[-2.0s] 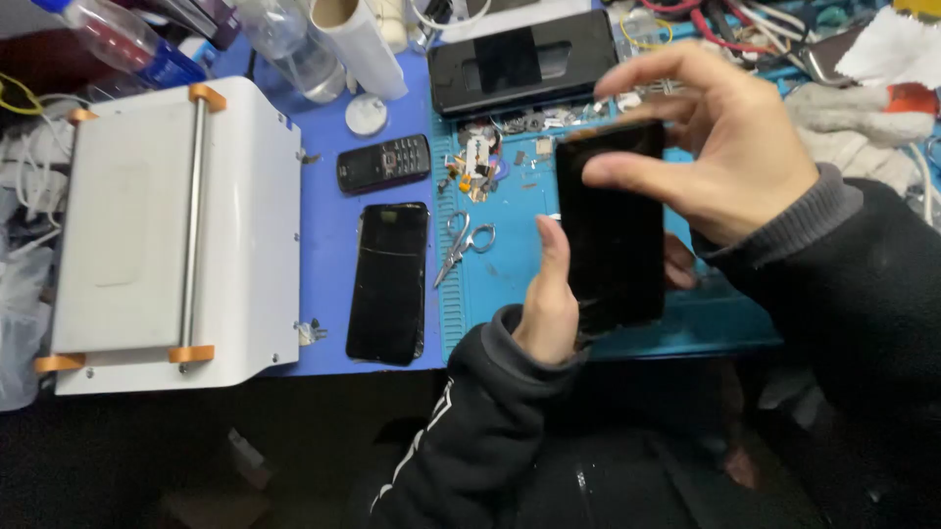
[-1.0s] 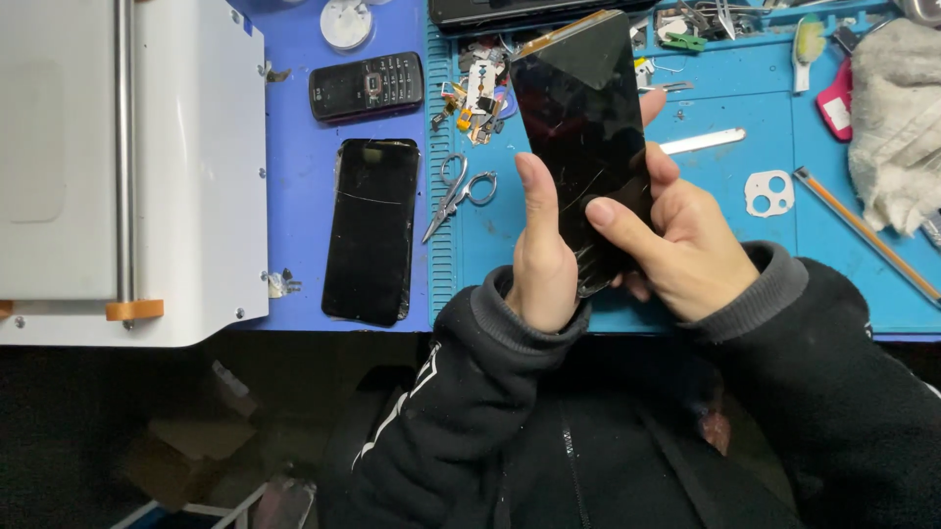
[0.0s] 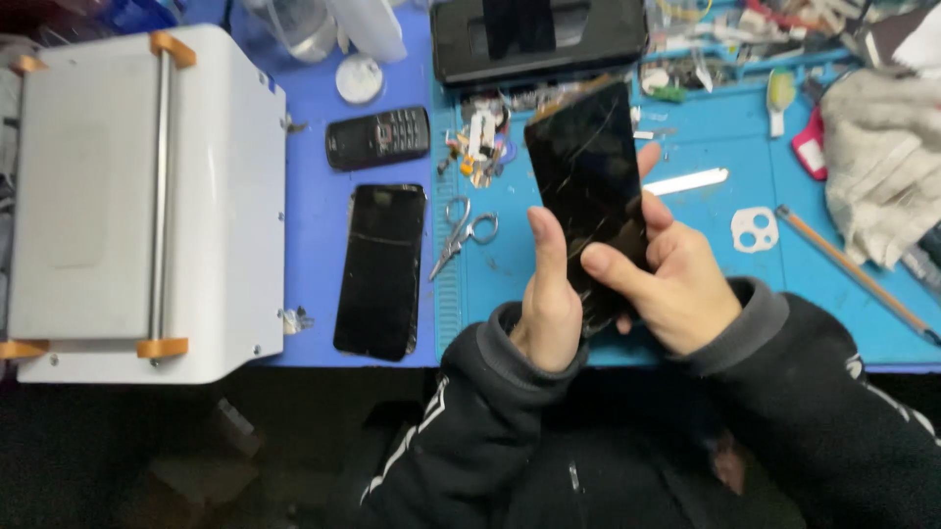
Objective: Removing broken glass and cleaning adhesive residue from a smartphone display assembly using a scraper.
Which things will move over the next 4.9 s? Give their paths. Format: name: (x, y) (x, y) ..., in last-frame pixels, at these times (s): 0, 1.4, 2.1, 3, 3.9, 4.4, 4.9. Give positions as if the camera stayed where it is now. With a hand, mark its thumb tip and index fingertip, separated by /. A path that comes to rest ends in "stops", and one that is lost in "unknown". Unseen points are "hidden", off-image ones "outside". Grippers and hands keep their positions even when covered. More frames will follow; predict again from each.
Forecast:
cracked black phone display with orange edge: (591, 201) (577, 205) (579, 204) (579, 189) (577, 184) (575, 203) (575, 203)
left hand: (519, 207)/(637, 164) (497, 192)/(631, 145) (501, 195)/(640, 153) (498, 186)/(639, 161) (502, 180)/(633, 150) (499, 191)/(642, 186) (501, 188)/(645, 196)
right hand: (595, 252)/(594, 202) (595, 250)/(579, 215) (605, 239)/(584, 219) (600, 246)/(580, 234) (599, 227)/(587, 183) (595, 240)/(574, 204) (598, 238)/(574, 211)

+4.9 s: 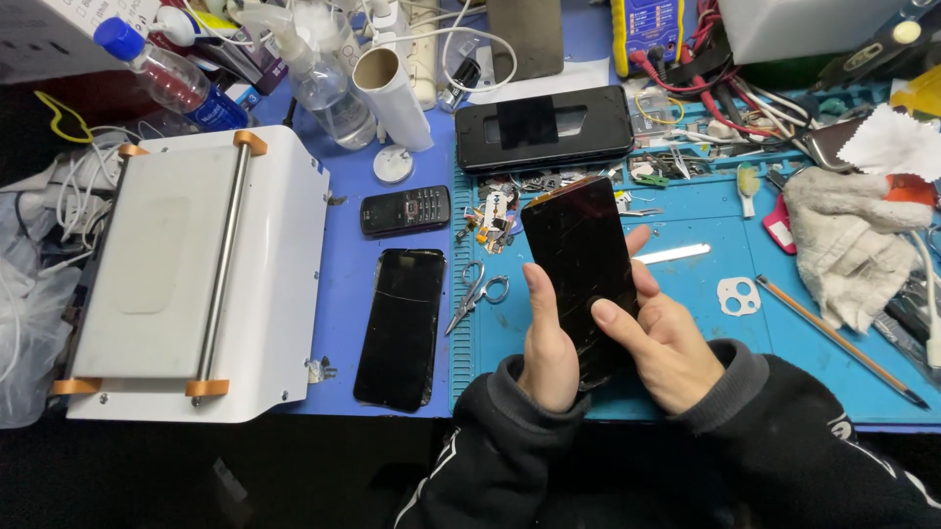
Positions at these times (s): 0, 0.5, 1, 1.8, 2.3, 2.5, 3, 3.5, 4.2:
cracked black phone display with orange edge: (582, 276) (586, 277) (590, 277) (580, 278) (588, 278) (580, 280) (583, 276) (588, 280) (551, 267)
left hand: (518, 264)/(643, 272) (520, 266)/(645, 272) (524, 268)/(646, 274) (514, 262)/(632, 251) (527, 265)/(636, 248) (511, 264)/(633, 257) (520, 263)/(627, 246) (532, 269)/(622, 244) (512, 329)/(552, 214)
right hand: (604, 308)/(581, 282) (601, 311)/(584, 278) (602, 306)/(587, 267) (600, 313)/(581, 269) (613, 299)/(588, 298) (603, 318)/(580, 285) (598, 316)/(573, 283) (591, 347)/(582, 293) (594, 348)/(601, 304)

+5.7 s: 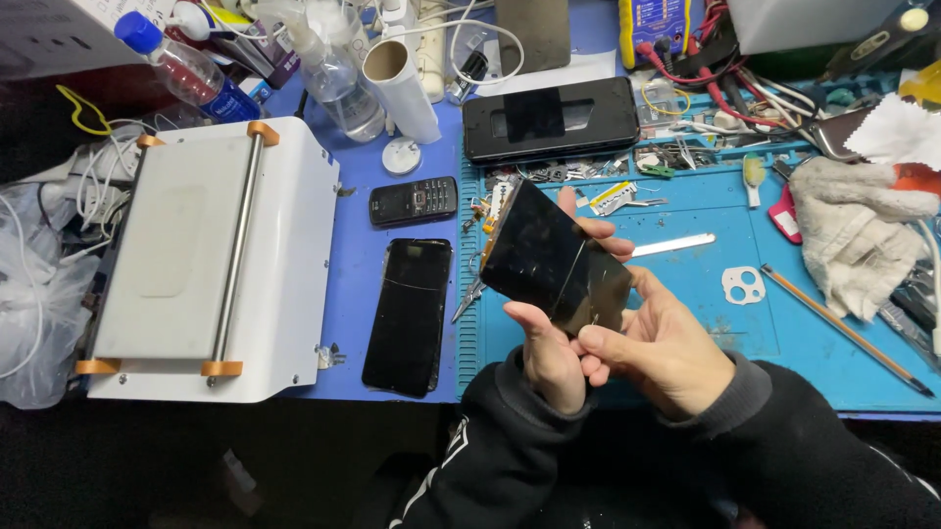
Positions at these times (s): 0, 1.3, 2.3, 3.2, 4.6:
cracked black phone display with orange edge: (557, 264) (631, 316) (608, 299) (615, 312) (613, 320)
left hand: (502, 312)/(559, 198) (579, 250)/(688, 263) (549, 265)/(630, 215) (580, 264)/(625, 211) (567, 260)/(623, 217)
right hand: (594, 335)/(595, 281) (677, 249)/(654, 206) (657, 260)/(639, 230) (643, 270)/(650, 250) (637, 299)/(654, 265)

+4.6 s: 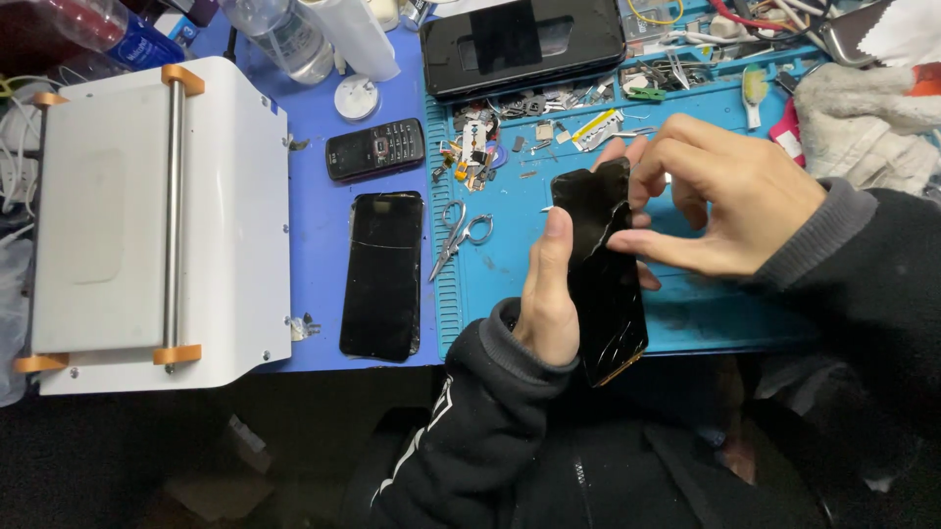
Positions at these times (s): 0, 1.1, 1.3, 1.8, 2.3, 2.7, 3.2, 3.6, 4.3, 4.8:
cracked black phone display with orange edge: (603, 270) (584, 278) (584, 280) (596, 280) (586, 274) (592, 276) (588, 264) (584, 258) (592, 274) (574, 260)
left hand: (548, 207)/(612, 150) (516, 204)/(582, 137) (513, 205)/(575, 143) (530, 206)/(590, 145) (512, 197)/(570, 133) (521, 204)/(575, 144) (525, 217)/(578, 146) (529, 234)/(559, 138) (554, 325)/(547, 174) (552, 244)/(541, 153)
right hand: (629, 243)/(647, 203) (624, 217)/(638, 169) (627, 224)/(630, 190) (627, 244)/(637, 213) (632, 214)/(618, 185) (618, 231)/(623, 187) (647, 190)/(641, 168) (625, 184)/(625, 174) (606, 208)/(604, 208) (568, 194)/(590, 176)

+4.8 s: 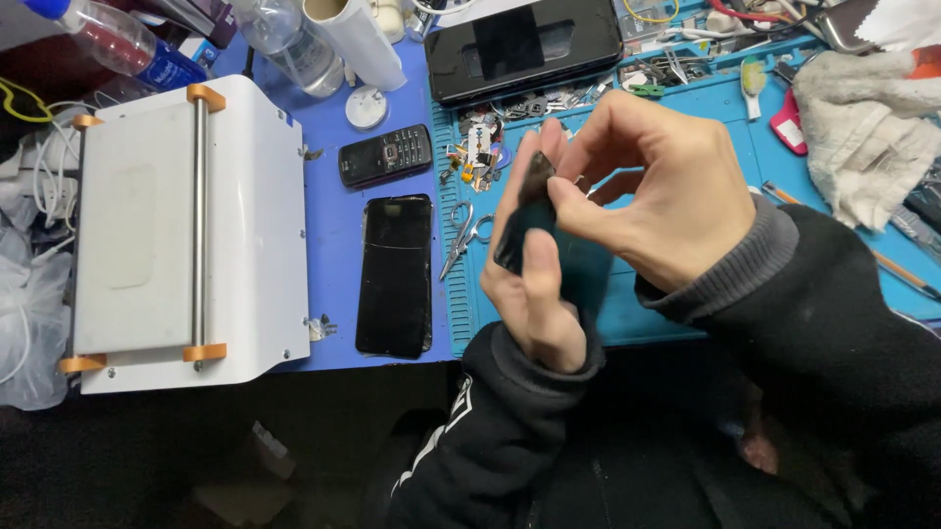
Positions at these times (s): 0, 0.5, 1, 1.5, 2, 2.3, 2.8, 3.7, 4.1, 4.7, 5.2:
left hand: (535, 232)/(528, 149) (468, 205)/(507, 145) (473, 212)/(516, 159) (495, 233)/(513, 161) (494, 236)/(525, 165) (481, 229)/(509, 152) (477, 225)/(511, 154) (482, 222)/(515, 153) (478, 221)/(515, 154) (483, 209)/(515, 153) (489, 209)/(508, 146)
right hand: (556, 188)/(575, 169) (542, 188)/(553, 152) (563, 199)/(559, 185) (551, 208)/(572, 151) (556, 202)/(568, 191) (555, 196)/(564, 186) (561, 196)/(584, 192) (549, 209)/(559, 172) (555, 204)/(566, 174) (562, 201)/(557, 163) (569, 214)/(579, 165)

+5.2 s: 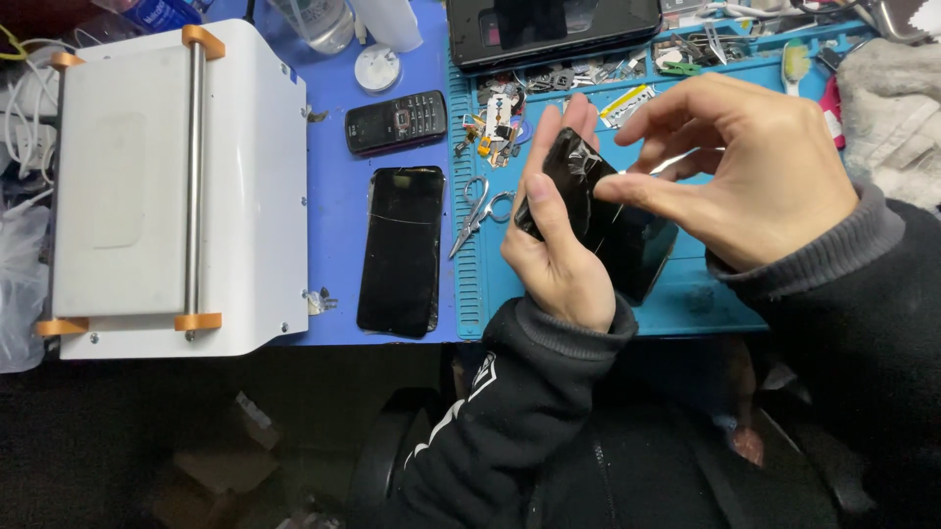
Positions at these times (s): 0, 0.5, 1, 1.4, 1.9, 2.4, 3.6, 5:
cracked black phone display with orange edge: (598, 217) (612, 218) (616, 214) (613, 223) (633, 233) (644, 206) (642, 215) (626, 205)
left hand: (530, 176)/(552, 108) (550, 176)/(576, 113) (542, 165)/(574, 115) (541, 164)/(586, 116) (582, 139)/(642, 107) (584, 137)/(692, 143) (578, 143)/(690, 154) (555, 160)/(659, 149)
right hand: (614, 189)/(629, 134) (607, 169)/(615, 142) (631, 132)/(653, 119) (626, 155)/(633, 119) (639, 166)/(647, 142) (678, 135)/(716, 106) (700, 139)/(738, 122) (642, 136)/(675, 103)

